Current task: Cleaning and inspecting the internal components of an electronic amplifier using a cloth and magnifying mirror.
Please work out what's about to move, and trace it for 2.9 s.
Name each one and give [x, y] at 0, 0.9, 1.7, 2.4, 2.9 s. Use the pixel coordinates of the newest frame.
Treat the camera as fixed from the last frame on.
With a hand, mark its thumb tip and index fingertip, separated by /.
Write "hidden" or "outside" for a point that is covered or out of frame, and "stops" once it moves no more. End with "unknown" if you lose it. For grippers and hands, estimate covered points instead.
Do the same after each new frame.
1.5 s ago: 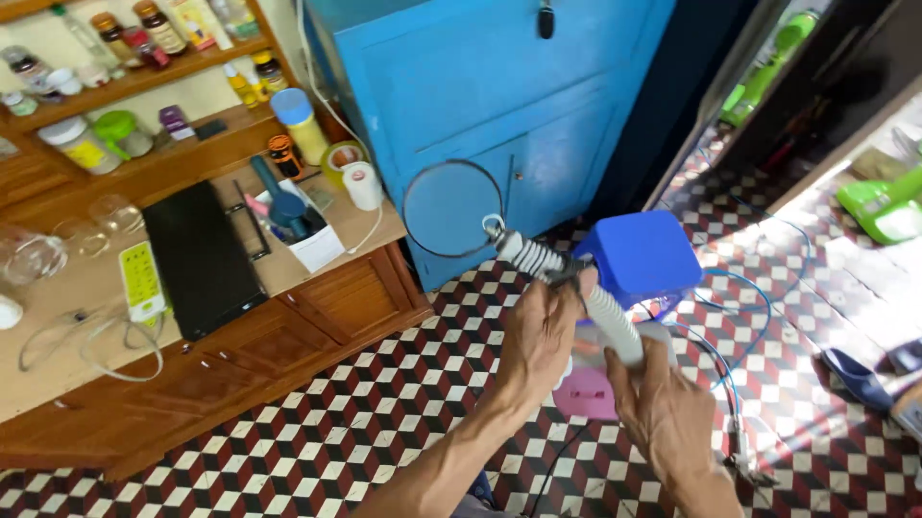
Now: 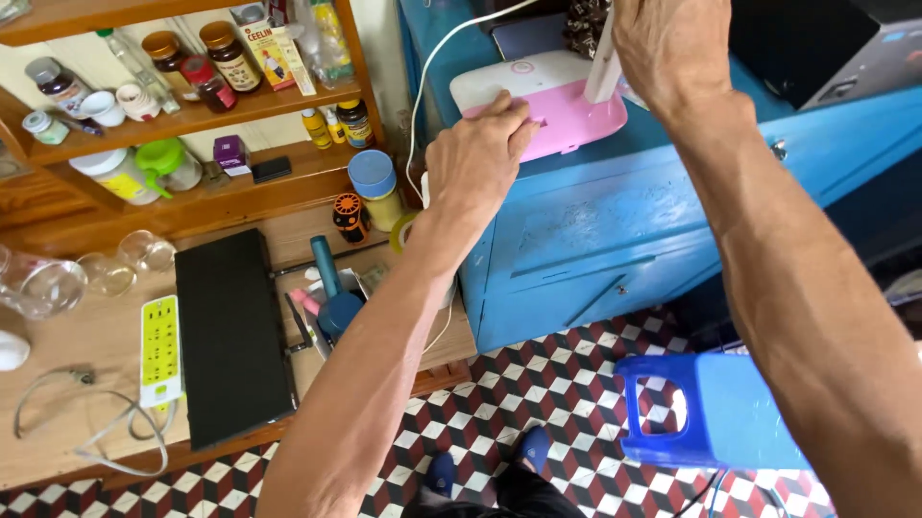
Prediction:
pink and white magnifier lamp: [555, 104] [534, 76] hidden hidden hidden
small white cloth: hidden [589, 474] outside outside outside
left hand: [537, 125]/[525, 111] [629, 386]/[690, 427] outside outside outside
right hand: [648, 7]/[648, 4] outside outside outside outside

